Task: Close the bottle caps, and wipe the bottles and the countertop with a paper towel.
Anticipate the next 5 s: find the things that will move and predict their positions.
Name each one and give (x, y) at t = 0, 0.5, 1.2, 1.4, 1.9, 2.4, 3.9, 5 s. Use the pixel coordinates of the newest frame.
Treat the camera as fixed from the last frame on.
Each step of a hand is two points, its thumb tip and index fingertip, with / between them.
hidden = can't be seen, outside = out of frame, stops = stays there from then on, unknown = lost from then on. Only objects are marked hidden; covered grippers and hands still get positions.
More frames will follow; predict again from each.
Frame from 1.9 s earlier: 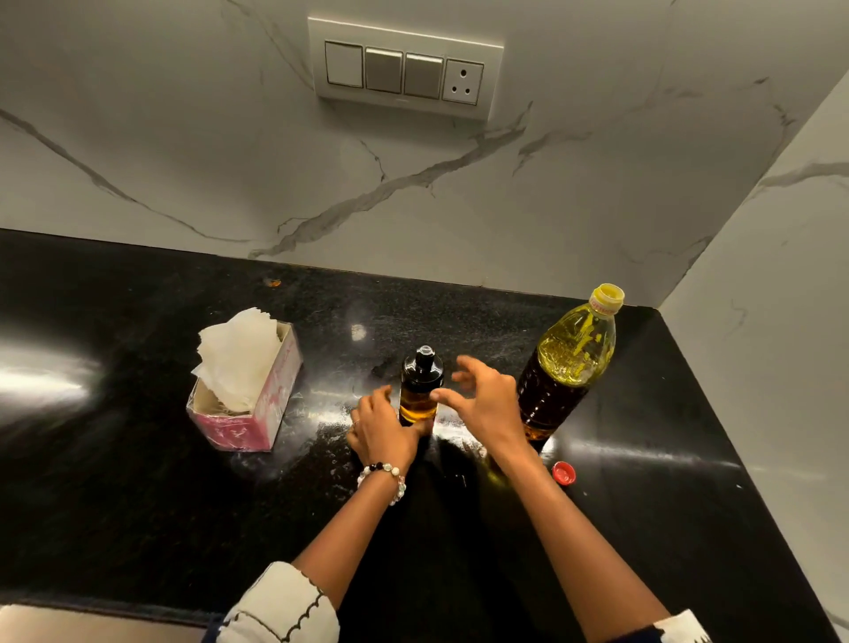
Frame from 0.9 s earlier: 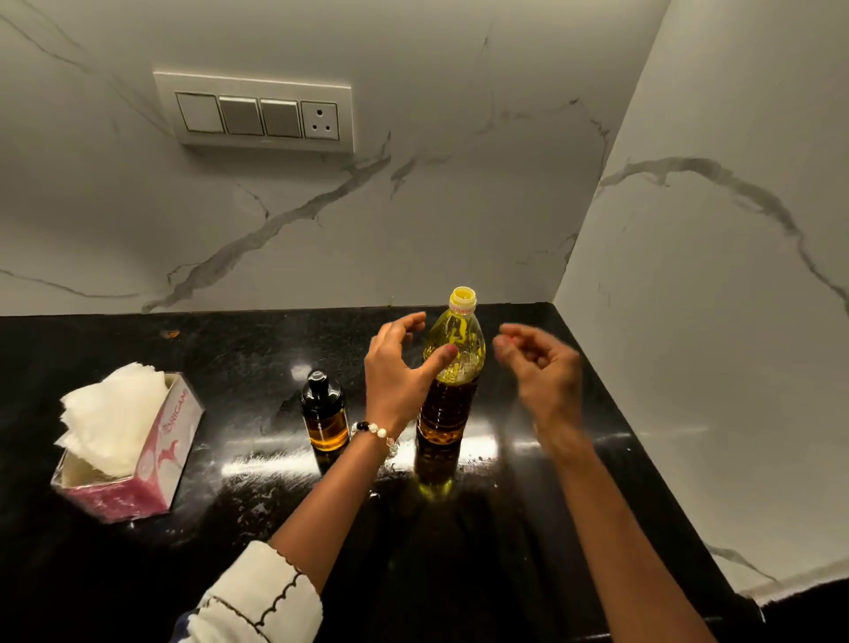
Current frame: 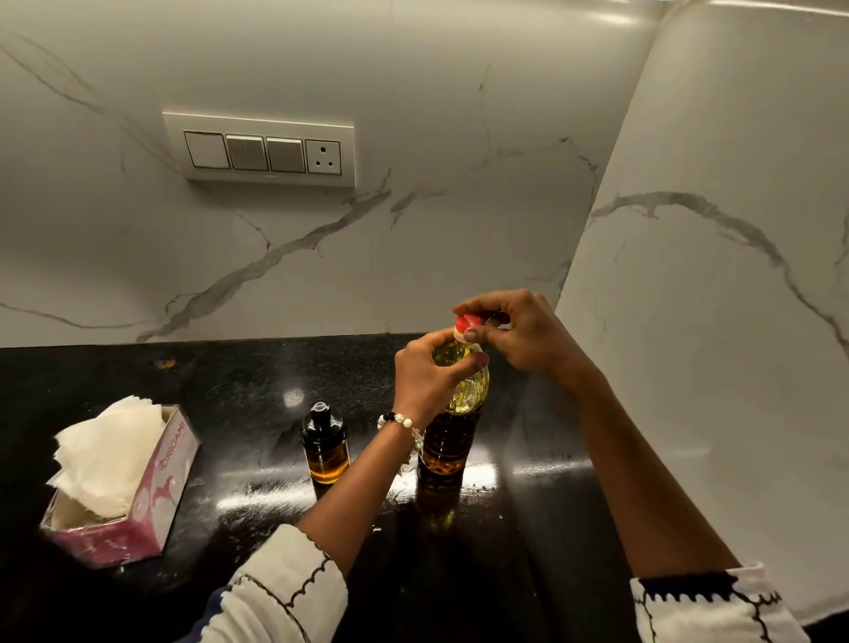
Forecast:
large plastic oil bottle: (454, 407) (454, 407) (454, 406) (453, 406) (455, 406) (453, 407) (445, 428) (445, 428)
left hand: (486, 356)/(471, 335) (487, 354)/(471, 337) (487, 355)/(468, 333) (485, 355)/(466, 336) (486, 373)/(463, 336) (485, 379)/(456, 332) (50, 426)/(51, 423) (92, 409)/(80, 420)
right hand: (463, 332)/(457, 302) (460, 331)/(454, 305) (456, 325)/(461, 314) (452, 326)/(463, 315) (445, 325)/(467, 311) (442, 311)/(470, 313) (80, 475)/(109, 454) (108, 432)/(109, 432)

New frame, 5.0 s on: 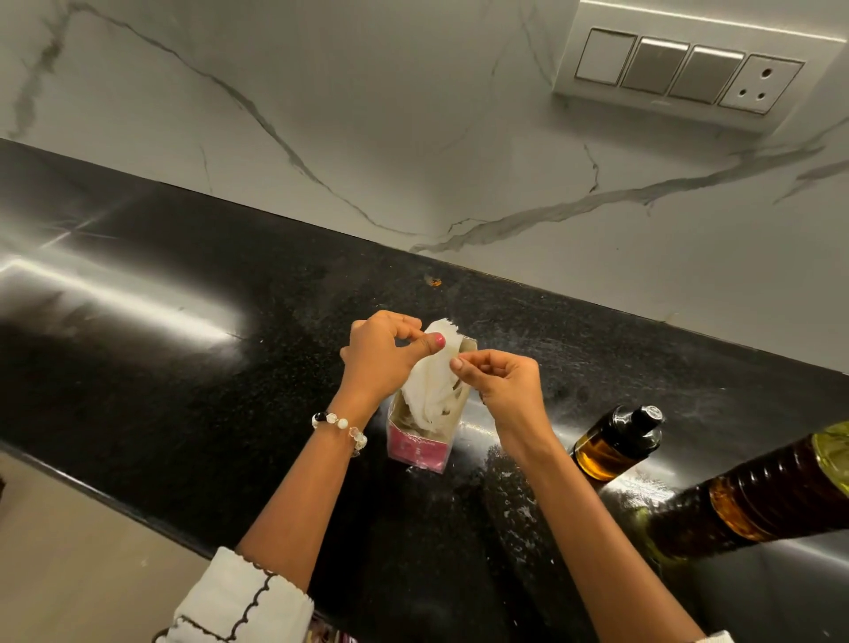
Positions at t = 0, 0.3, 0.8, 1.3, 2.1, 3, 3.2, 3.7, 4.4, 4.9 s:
large plastic oil bottle: (773, 496) (773, 496) (773, 496) (773, 496) (773, 496) (773, 496) (773, 496) (773, 496) (796, 474) (791, 472)
white paper towel sheet: (436, 371) (436, 373) (438, 374) (467, 364) (505, 358) outside outside outside outside outside
left hand: (446, 334)/(436, 341) (446, 339)/(429, 345) (452, 341)/(432, 345) (404, 346)/(399, 351) (409, 373)/(419, 380) outside outside outside outside outside
right hand: (453, 361)/(452, 360) (452, 361)/(447, 362) (449, 354)/(444, 363) (493, 350)/(486, 351) (547, 350)/(548, 362) outside outside outside outside outside

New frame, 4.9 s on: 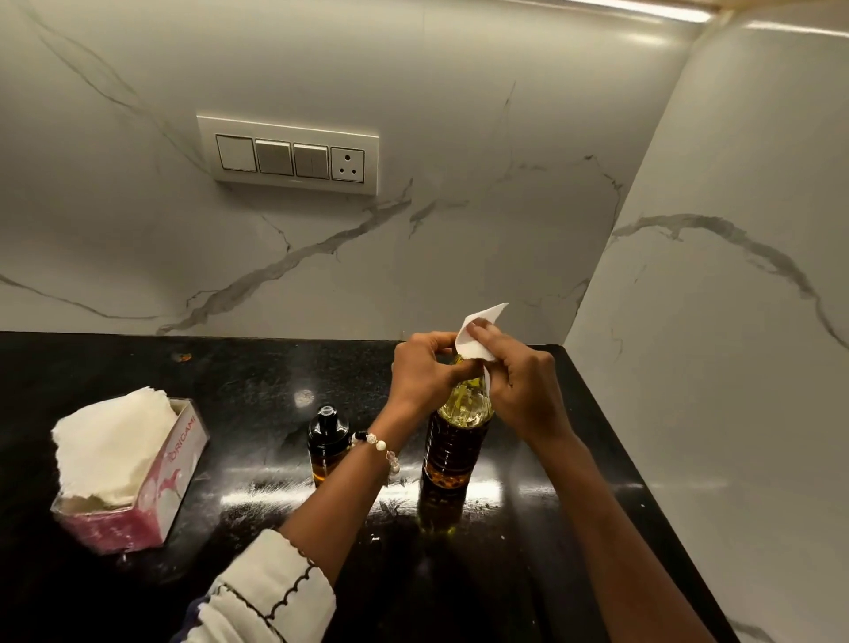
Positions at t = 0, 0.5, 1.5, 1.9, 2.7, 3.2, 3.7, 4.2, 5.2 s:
red bottle cap: (478, 339) (479, 338) (478, 335) (470, 331) (466, 327) (467, 324) (466, 326) stops
large plastic oil bottle: (459, 423) (459, 423) (455, 419) (451, 415) (450, 413) (447, 411) stops
white paper towel sheet: (479, 335) (491, 348) (492, 392) (489, 372) (474, 379) (472, 356) (476, 349) (469, 347) (473, 361)
left hand: (484, 365)/(473, 339) (492, 359)/(478, 337) (478, 359)/(474, 334) (470, 355)/(471, 329) (463, 342)/(461, 324) (473, 323)/(456, 333) (469, 327)/(467, 331) (461, 326)/(464, 312) (452, 327)/(452, 304)
right hand: (486, 360)/(477, 319) (492, 347)/(484, 327) (496, 391)/(481, 381) (490, 375)/(470, 370) (482, 375)/(478, 357) (474, 361)/(465, 341) (471, 349)/(452, 340) (467, 343)/(448, 336) (476, 363)/(460, 357)

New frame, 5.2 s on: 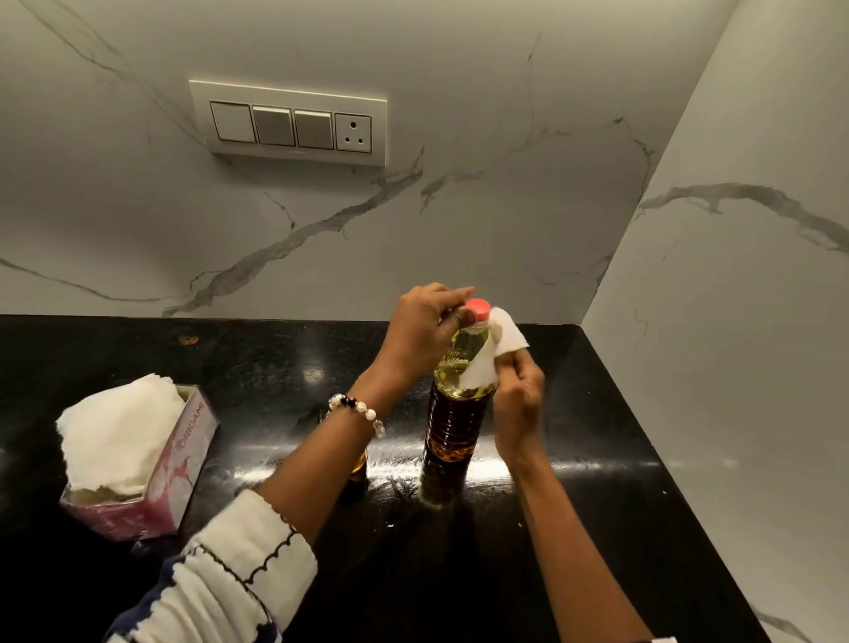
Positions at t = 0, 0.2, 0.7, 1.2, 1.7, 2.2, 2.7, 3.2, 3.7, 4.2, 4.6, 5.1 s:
red bottle cap: (478, 309) (469, 310) (481, 318) (484, 320) (452, 299) (450, 293) (429, 290) (428, 292) (447, 306) (446, 319) (421, 301) (426, 267)
large plastic oil bottle: (459, 394) (456, 396) (461, 405) (467, 406) (454, 390) (457, 384) (445, 381) (446, 383) (450, 397) (445, 407) (448, 395) (456, 376)
white paper towel sheet: (492, 347) (499, 356) (503, 375) (508, 381) (482, 386) (486, 405) (478, 385) (480, 392) (485, 386) (478, 396) (492, 420) (501, 395)
left hand: (470, 312)/(469, 286) (488, 334)/(464, 321) (485, 349)/(483, 315) (500, 339)/(478, 323) (474, 307)/(445, 311) (472, 302)/(445, 306) (452, 296)/(427, 305) (453, 293)/(428, 304) (463, 315)/(450, 321) (475, 336)/(466, 333) (448, 315)/(446, 316) (451, 282)/(456, 287)
right hand: (495, 349)/(479, 344) (492, 361)/(472, 352) (505, 372)/(477, 364) (507, 379)/(486, 365) (482, 385)/(469, 379) (493, 413)/(477, 407) (469, 389)/(458, 387) (478, 396)/(461, 400) (483, 385)/(467, 377) (473, 398)/(454, 387) (486, 418)/(467, 429) (489, 360)/(455, 383)

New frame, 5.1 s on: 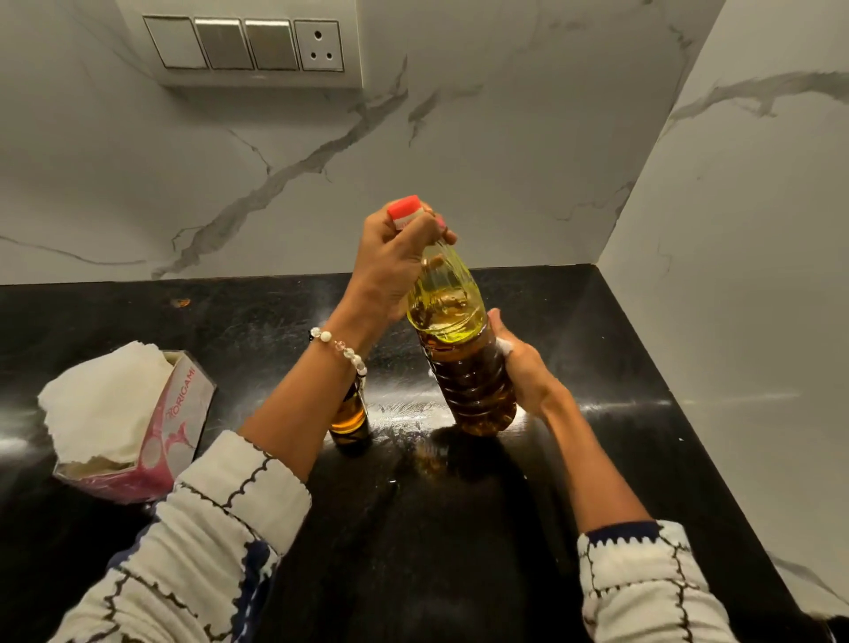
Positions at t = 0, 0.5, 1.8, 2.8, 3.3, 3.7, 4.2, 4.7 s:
red bottle cap: (405, 207) (392, 211) (528, 254) stops
large plastic oil bottle: (452, 330) (449, 328) (503, 346) stops
small amber bottle with black top: (348, 411) (348, 411) (348, 411) (310, 398) (312, 397) (317, 400) (311, 408) (312, 405)
white paper towel sheet: (503, 349) (512, 383) (464, 425) (353, 374) (348, 361) (361, 345) (314, 364) (318, 360)
left hand: (438, 224)/(442, 229) (433, 225)/(430, 228) (435, 282)/(426, 271) (334, 386)/(323, 353) (331, 386)/(323, 351) (323, 384)/(327, 348) (336, 389)/(324, 359) (334, 388)/(323, 358)
right hand: (488, 311)/(452, 337) (491, 377)/(457, 371) (459, 428)/(461, 409) (361, 401)/(344, 364) (364, 389)/(342, 351) (369, 359)/(367, 332) (315, 363)/(307, 350) (318, 358)/(314, 343)

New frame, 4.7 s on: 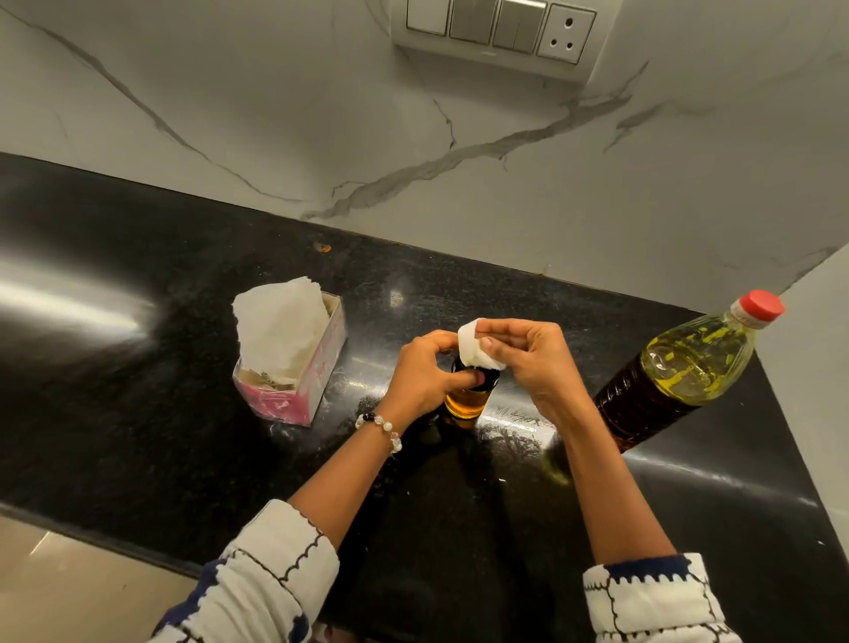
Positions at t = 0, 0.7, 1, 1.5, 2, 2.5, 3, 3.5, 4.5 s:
white paper towel sheet: (478, 345) (470, 343) (478, 348) (477, 350) (484, 326) (485, 327) (487, 330) (470, 330) (512, 354)
left hand: (482, 375)/(474, 343) (480, 376)/(475, 344) (484, 376)/(478, 342) (479, 375)/(475, 341) (474, 362)/(462, 331) (485, 366)/(475, 326) (459, 368)/(455, 315) (478, 372)/(460, 336) (460, 365)/(466, 336)
right hand: (479, 343)/(477, 327) (470, 354)/(467, 333) (488, 362)/(471, 336) (489, 363)/(470, 348) (498, 357)/(483, 336) (508, 379)/(489, 335) (508, 379)/(488, 338) (505, 369)/(477, 336) (504, 364)/(493, 370)

